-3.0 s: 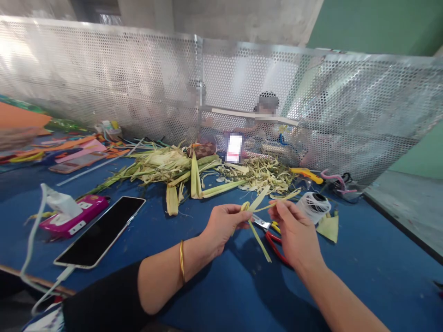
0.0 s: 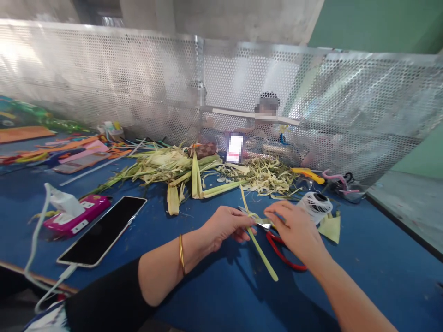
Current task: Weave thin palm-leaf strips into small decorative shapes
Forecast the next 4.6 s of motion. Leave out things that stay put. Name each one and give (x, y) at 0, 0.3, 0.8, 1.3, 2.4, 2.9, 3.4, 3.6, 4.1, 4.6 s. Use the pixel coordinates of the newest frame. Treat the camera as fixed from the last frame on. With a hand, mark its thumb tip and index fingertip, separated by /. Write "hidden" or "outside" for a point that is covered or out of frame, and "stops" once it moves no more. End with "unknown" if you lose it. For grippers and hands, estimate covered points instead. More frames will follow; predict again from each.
woven pale green palm-leaf strips: (251, 219) (247, 213) (249, 212) (248, 212) (249, 215) (255, 227) (247, 219) (256, 241) (264, 256) (253, 221)
left hand: (261, 222)/(256, 229) (257, 219)/(253, 222) (259, 217)/(257, 220) (253, 213)/(254, 216) (256, 210)/(250, 220) (259, 225)/(259, 233) (256, 215)/(248, 225) (268, 234)/(264, 246) (275, 253)/(254, 264) (264, 215)/(257, 228)
right hand: (267, 215)/(264, 220) (242, 238)/(234, 235) (245, 239)/(237, 235) (238, 257)/(229, 251) (260, 215)/(259, 228) (262, 208)/(265, 221) (256, 236)/(264, 248) (264, 217)/(260, 220) (258, 215)/(260, 222) (261, 223)/(266, 237)

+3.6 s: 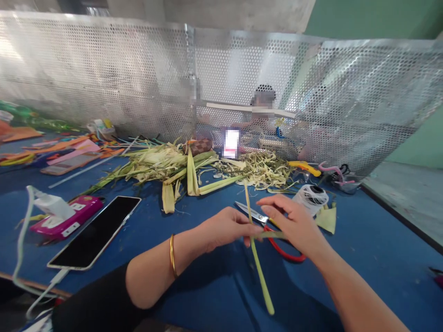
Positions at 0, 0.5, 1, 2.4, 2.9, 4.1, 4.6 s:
woven pale green palm-leaf strips: (252, 236) (260, 250) (249, 216) (241, 204) (244, 207) (252, 216) (253, 227)
left hand: (263, 229)/(260, 240) (271, 247)/(250, 259) (259, 210)/(253, 223) (249, 200)/(249, 206) (253, 203)/(247, 211) (260, 217)/(257, 220) (260, 221)/(260, 237)
right hand: (259, 211)/(256, 215) (254, 210)/(256, 217) (257, 218)/(262, 232) (256, 211)/(256, 219) (252, 214)/(254, 231) (262, 200)/(262, 213) (265, 203)/(261, 198)

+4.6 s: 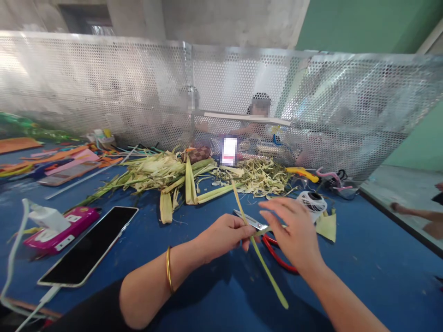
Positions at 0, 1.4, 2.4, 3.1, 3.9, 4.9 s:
woven pale green palm-leaf strips: (252, 236) (243, 218) (243, 211) (241, 214) (242, 219) (240, 215)
left hand: (259, 231)/(260, 246) (249, 216)/(247, 223) (249, 220)/(253, 215) (247, 213)/(245, 214) (248, 212)/(250, 219) (243, 211)/(246, 216)
right hand: (263, 212)/(260, 206) (249, 227)/(256, 243) (263, 212)/(263, 216) (250, 224)/(254, 237) (261, 222)/(258, 214) (251, 224)/(250, 232)

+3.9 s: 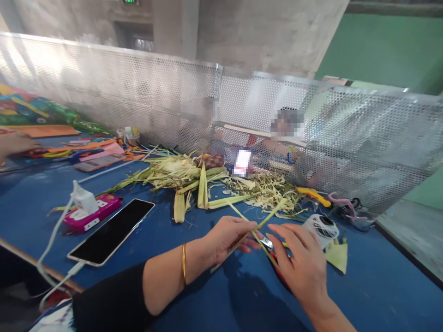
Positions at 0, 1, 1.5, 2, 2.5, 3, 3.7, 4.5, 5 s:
woven pale green palm-leaf strips: (253, 231) (250, 226) (253, 231) (262, 238) (244, 228) (247, 224) (260, 215) (253, 241) (251, 235)
left hand: (260, 224)/(261, 232) (254, 222)/(256, 228) (260, 233)/(260, 237) (277, 254)/(274, 259) (253, 227)/(252, 243) (256, 222)/(257, 227) (242, 204)/(242, 211) (265, 240)/(262, 246) (259, 232)/(261, 241)
right hand: (272, 236)/(270, 228) (261, 237)/(259, 245) (266, 235)/(264, 231) unknown

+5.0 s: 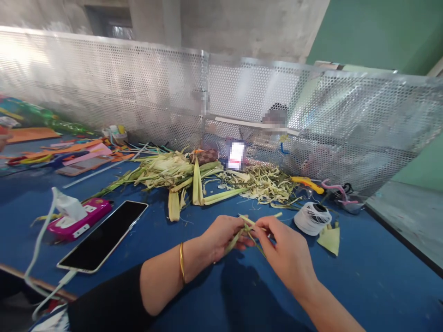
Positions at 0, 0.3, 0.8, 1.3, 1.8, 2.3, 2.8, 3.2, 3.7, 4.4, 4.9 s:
woven pale green palm-leaf strips: (246, 228) (246, 220) (241, 218) (247, 222) (238, 214) (240, 215) (253, 224) (241, 213) (240, 211) (247, 216) (250, 222)
left hand: (254, 224)/(257, 233) (250, 221)/(255, 224) (253, 224)/(253, 223) (254, 222)/(255, 218) (245, 214)/(244, 212) (246, 218)/(247, 217) (260, 232)/(258, 239) (249, 217)/(248, 216) (249, 215)/(245, 217) (253, 224)/(252, 224) (250, 227)/(250, 229)
right hand: (257, 226)/(256, 230) (257, 225)/(255, 232) (244, 237)/(235, 236) (256, 222)/(256, 228) (252, 230)/(245, 233) (250, 234)/(242, 233) (258, 219)/(258, 224) (251, 227)/(249, 226) (256, 216)/(252, 222) (261, 220)/(262, 230) (260, 227)/(259, 235)

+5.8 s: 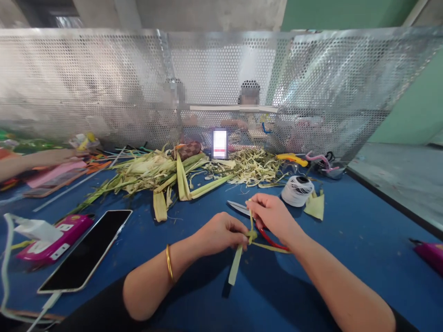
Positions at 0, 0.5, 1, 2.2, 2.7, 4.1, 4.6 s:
woven pale green palm-leaf strips: (250, 236) (248, 226) (235, 209) (226, 207) (228, 205) (228, 204) (239, 216)
left hand: (245, 240)/(250, 248) (257, 229)/(250, 238) (243, 212)/(241, 220) (236, 203)/(232, 210) (234, 208)/(234, 209) (234, 198)/(233, 205) (242, 215)/(241, 223)
right hand: (244, 204)/(252, 215) (249, 193)/(253, 206) (243, 212)/(247, 218) (225, 231)/(222, 235) (226, 234)/(223, 240) (237, 205)/(242, 220) (243, 199)/(250, 213)

